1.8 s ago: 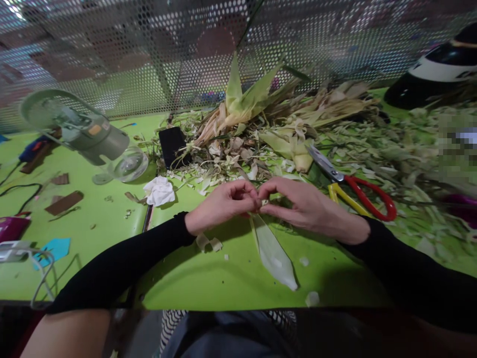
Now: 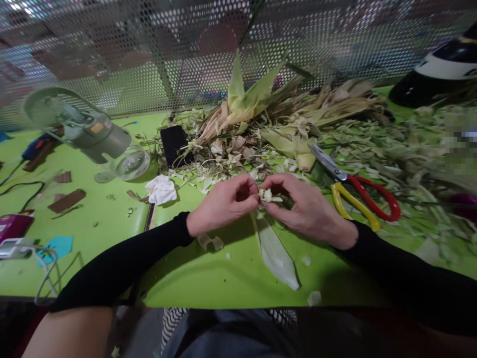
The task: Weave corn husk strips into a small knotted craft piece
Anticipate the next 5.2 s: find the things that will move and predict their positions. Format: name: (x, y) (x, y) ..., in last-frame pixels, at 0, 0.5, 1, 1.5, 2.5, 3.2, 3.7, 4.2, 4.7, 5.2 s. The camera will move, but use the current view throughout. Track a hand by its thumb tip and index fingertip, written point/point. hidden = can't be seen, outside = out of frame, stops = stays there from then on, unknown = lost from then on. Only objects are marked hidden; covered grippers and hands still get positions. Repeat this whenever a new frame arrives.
small woven corn husk knot: (266, 196) (256, 190) (252, 193) (252, 193) (257, 205) (250, 198) (246, 196) (222, 197) (215, 200) (218, 200)
left hand: (257, 197)/(252, 197) (251, 190)/(252, 185) (255, 199)/(261, 190) (263, 197)/(253, 196) (269, 211)/(264, 210) (248, 202)/(255, 189) (243, 200)/(237, 201) (218, 199)/(215, 201) (209, 198)/(206, 198) (229, 208)/(225, 200)
right hand: (262, 199)/(259, 189) (261, 189)/(263, 194) (260, 193)/(264, 197) (258, 196)/(261, 201) (255, 190)/(256, 193) (250, 199)/(252, 184) (240, 205)/(241, 189) (209, 206)/(217, 194) (210, 201)/(217, 195) (215, 194)/(222, 196)

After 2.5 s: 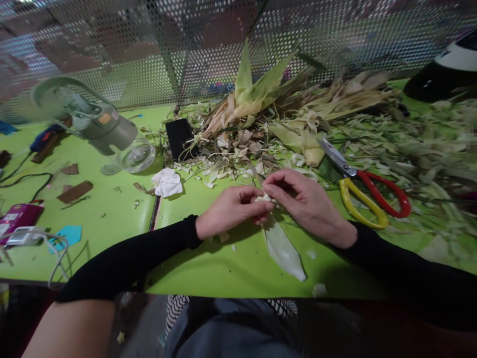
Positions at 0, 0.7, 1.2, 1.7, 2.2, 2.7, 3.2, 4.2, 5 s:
small woven corn husk knot: (265, 199) (257, 192) (253, 190) (230, 190) (222, 194) (225, 194) (222, 189) (230, 198) (221, 197)
left hand: (277, 205)/(271, 205) (255, 197)/(262, 183) (250, 195)/(244, 195) (225, 193)/(222, 194) (216, 192)/(213, 192) (236, 202)/(231, 194) (232, 198)/(227, 192) (220, 203)/(221, 208) (215, 197)/(213, 205)
right hand: (263, 184)/(263, 187) (258, 193)/(259, 178) (247, 198)/(248, 183) (217, 199)/(224, 188) (218, 195)/(224, 189) (222, 187)/(229, 190) (223, 187)/(233, 193) (217, 206)/(227, 198) (220, 193)/(230, 190)

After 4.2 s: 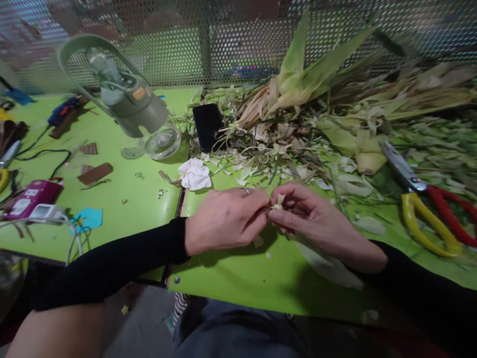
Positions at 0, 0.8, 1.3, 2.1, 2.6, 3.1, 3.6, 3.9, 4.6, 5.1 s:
small woven corn husk knot: (277, 204) (266, 201) (268, 199) (272, 205) (271, 204) (270, 201) (266, 200) (266, 197) (275, 193) (271, 191)
left hand: (264, 209)/(259, 213) (257, 200)/(253, 209) (269, 201)/(263, 195) (276, 202)/(265, 200) (286, 220)/(269, 200) (277, 214)/(268, 200) (279, 206)/(265, 197) (279, 208)/(264, 195) (297, 196)/(279, 194) (282, 192)/(273, 192)
right hand: (263, 212)/(271, 203) (269, 198)/(275, 194) (267, 201)/(275, 194) (271, 196)/(274, 195) (271, 196)/(274, 194) (268, 195)/(270, 192) (269, 198)/(267, 190) (268, 198)/(266, 192) (280, 192)/(283, 192) (273, 190)/(281, 206)

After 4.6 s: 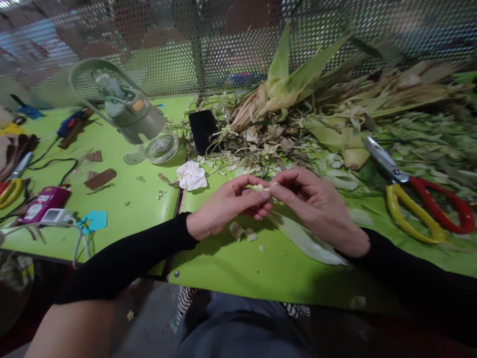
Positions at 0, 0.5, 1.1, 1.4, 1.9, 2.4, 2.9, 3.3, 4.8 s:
small woven corn husk knot: (262, 189) (260, 188) (250, 182) (254, 197) (255, 177) (261, 178) (258, 196) (261, 204) (267, 183)
left hand: (280, 190)/(267, 190) (269, 188)/(263, 189) (264, 187)/(254, 185) (264, 205)/(260, 201) (266, 174)/(255, 174) (272, 177)/(263, 174) (262, 205)/(260, 203) (274, 214)/(269, 213) (268, 186)/(259, 184)
right hand: (266, 187)/(270, 188) (261, 186)/(270, 201) (257, 200)/(265, 207) (257, 195)/(260, 195) (252, 189)/(255, 204) (253, 199)/(262, 221) (259, 199)/(256, 200) (259, 197)/(263, 206) (262, 186)/(275, 204)

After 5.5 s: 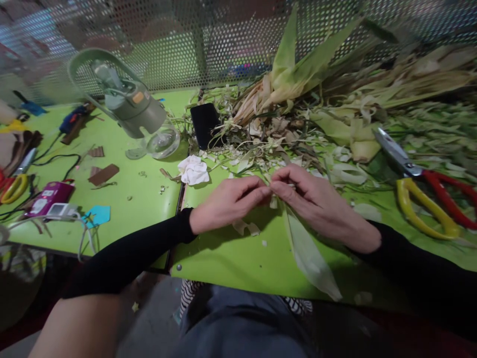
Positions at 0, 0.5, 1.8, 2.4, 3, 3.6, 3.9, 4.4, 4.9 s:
small woven corn husk knot: (271, 191) (275, 195) (265, 196) (266, 192) (265, 199) (260, 168) (267, 178) (262, 193) (263, 181)
left hand: (274, 189)/(262, 202) (268, 193)/(256, 204) (285, 202)/(268, 195) (270, 198)/(265, 199) (275, 205)/(269, 206) (258, 172)/(264, 169) (267, 181)/(268, 177) (271, 203)/(265, 195) (263, 183)/(265, 178)
right hand: (265, 185)/(270, 189) (263, 199)/(261, 192) (265, 187)/(285, 208) (266, 180)/(269, 185) (263, 191)/(291, 205) (285, 163)/(291, 186) (265, 183)/(273, 196) (268, 187)/(286, 209) (259, 186)/(268, 189)

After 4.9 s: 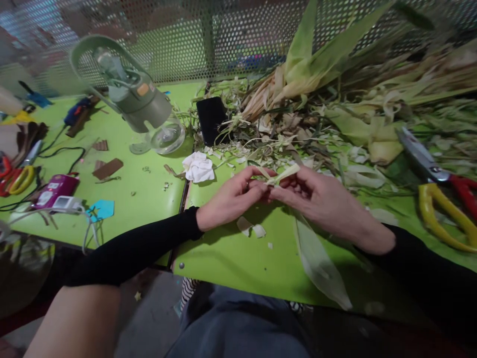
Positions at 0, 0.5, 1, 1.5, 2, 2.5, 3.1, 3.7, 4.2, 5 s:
small woven corn husk knot: (272, 181) (274, 193) (271, 194) (270, 196) (275, 189) (274, 186) (272, 183) (271, 183) (268, 187) (273, 196)
left hand: (272, 183)/(274, 178) (287, 199)/(272, 194) (290, 202)/(274, 190) (273, 210)/(272, 200) (274, 191)/(272, 191) (282, 194)/(270, 191) (289, 196)/(270, 195) (286, 194)/(271, 191) (278, 193)/(265, 199) (275, 195)/(264, 199)
right hand: (268, 187)/(276, 190) (270, 203)/(273, 219) (273, 189)/(289, 216) (274, 197)/(303, 220) (282, 180)/(304, 207) (278, 177)/(291, 195) (277, 185)/(272, 181) (276, 191)/(270, 182) (275, 194)/(282, 207) (274, 195)/(291, 207)

